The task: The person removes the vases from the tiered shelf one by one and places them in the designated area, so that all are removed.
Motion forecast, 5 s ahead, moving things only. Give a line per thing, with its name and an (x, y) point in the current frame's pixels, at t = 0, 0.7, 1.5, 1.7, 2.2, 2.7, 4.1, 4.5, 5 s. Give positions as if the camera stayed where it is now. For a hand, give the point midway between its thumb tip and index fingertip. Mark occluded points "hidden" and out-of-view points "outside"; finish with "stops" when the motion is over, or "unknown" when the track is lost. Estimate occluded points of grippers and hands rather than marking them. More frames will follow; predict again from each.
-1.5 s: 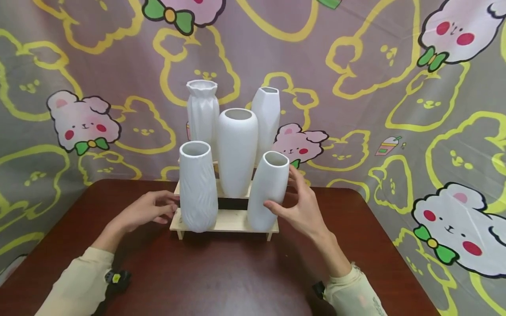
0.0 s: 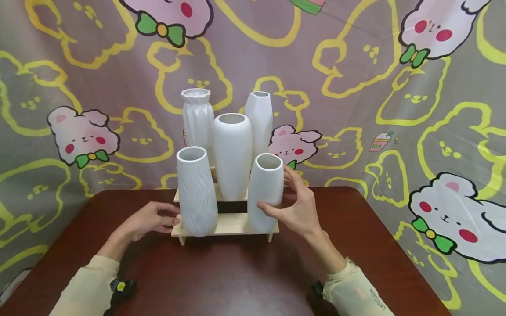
smooth white oval vase: (266, 193) (284, 182) (322, 165) (328, 165) (339, 166) (346, 174) (359, 180) stops
right hand: (270, 186) (290, 176) (331, 158) (335, 157) (344, 161) (349, 166) (367, 170) (366, 172) (371, 169)

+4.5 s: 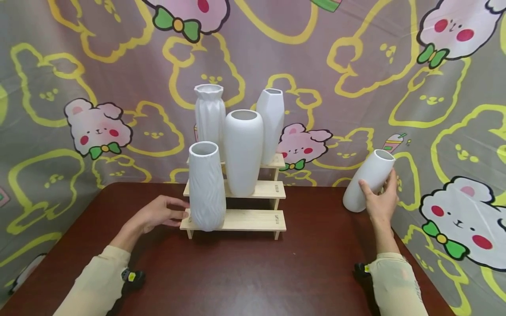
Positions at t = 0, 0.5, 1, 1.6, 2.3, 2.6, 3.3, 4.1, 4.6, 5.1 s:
white vase with wavy texture: (206, 186) (206, 186) (206, 186) (206, 186) (206, 186) (206, 186) (207, 186) (207, 187) (208, 190) (214, 200)
right hand: (377, 173) (382, 171) (386, 162) (329, 164) (260, 193) (229, 202) (206, 198) (206, 200) (207, 202) (215, 213)

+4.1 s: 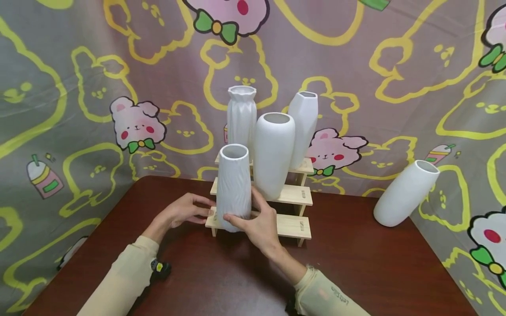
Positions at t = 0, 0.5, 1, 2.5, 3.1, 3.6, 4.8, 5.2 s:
white vase with wavy texture: (234, 188) (236, 191) (241, 202) (322, 211) (357, 187) stops
left hand: (214, 211) (214, 211) (214, 211) (213, 209) (213, 209) (213, 209) (213, 209) (211, 198)
right hand: (233, 201) (235, 204) (242, 215) (316, 227) (345, 204) (356, 200) (363, 196) (371, 200)

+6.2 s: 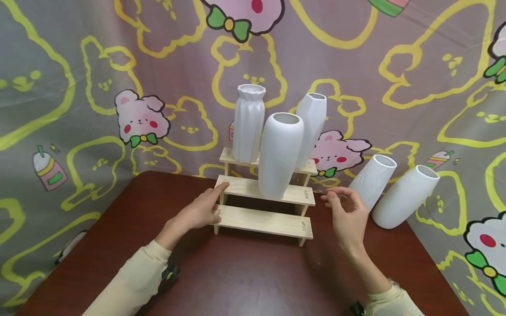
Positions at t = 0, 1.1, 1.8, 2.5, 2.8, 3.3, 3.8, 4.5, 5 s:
large white round-shouldered vase: (279, 155) (280, 156) (280, 156) (279, 157) (278, 156) (283, 154) (293, 160) (321, 170) (344, 171)
right hand: (330, 191) (284, 176) (278, 169) (278, 170) (277, 170) (282, 169) (291, 174) (317, 185) (338, 186)

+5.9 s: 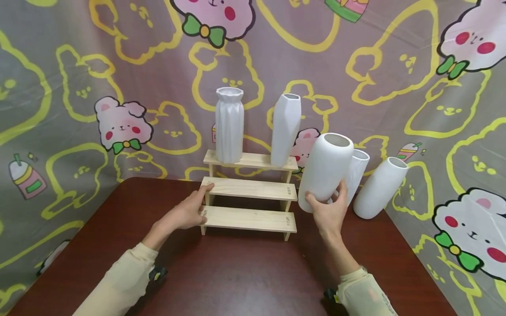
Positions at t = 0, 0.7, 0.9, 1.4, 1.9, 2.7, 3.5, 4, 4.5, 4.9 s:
large white round-shouldered vase: (324, 173) (322, 182) (320, 185) (319, 187) (318, 189) (317, 189) (313, 193) stops
right hand: (323, 183) (320, 192) (319, 195) (317, 198) (316, 199) (320, 198) (331, 181) (324, 166) (306, 155) (295, 145)

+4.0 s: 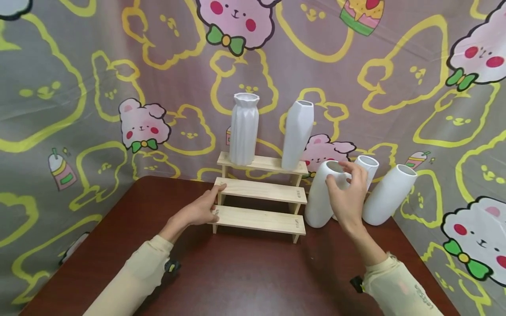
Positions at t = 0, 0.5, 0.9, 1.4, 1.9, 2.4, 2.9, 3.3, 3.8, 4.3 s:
white faceted vase: (298, 135) (298, 135) (298, 135) (297, 135) (297, 135) (297, 135) (299, 135) (303, 134) (313, 138) (322, 160)
right hand: (335, 169) (318, 158) (307, 148) (302, 139) (295, 139) (295, 139) (296, 139) (298, 138) (307, 144) (319, 167)

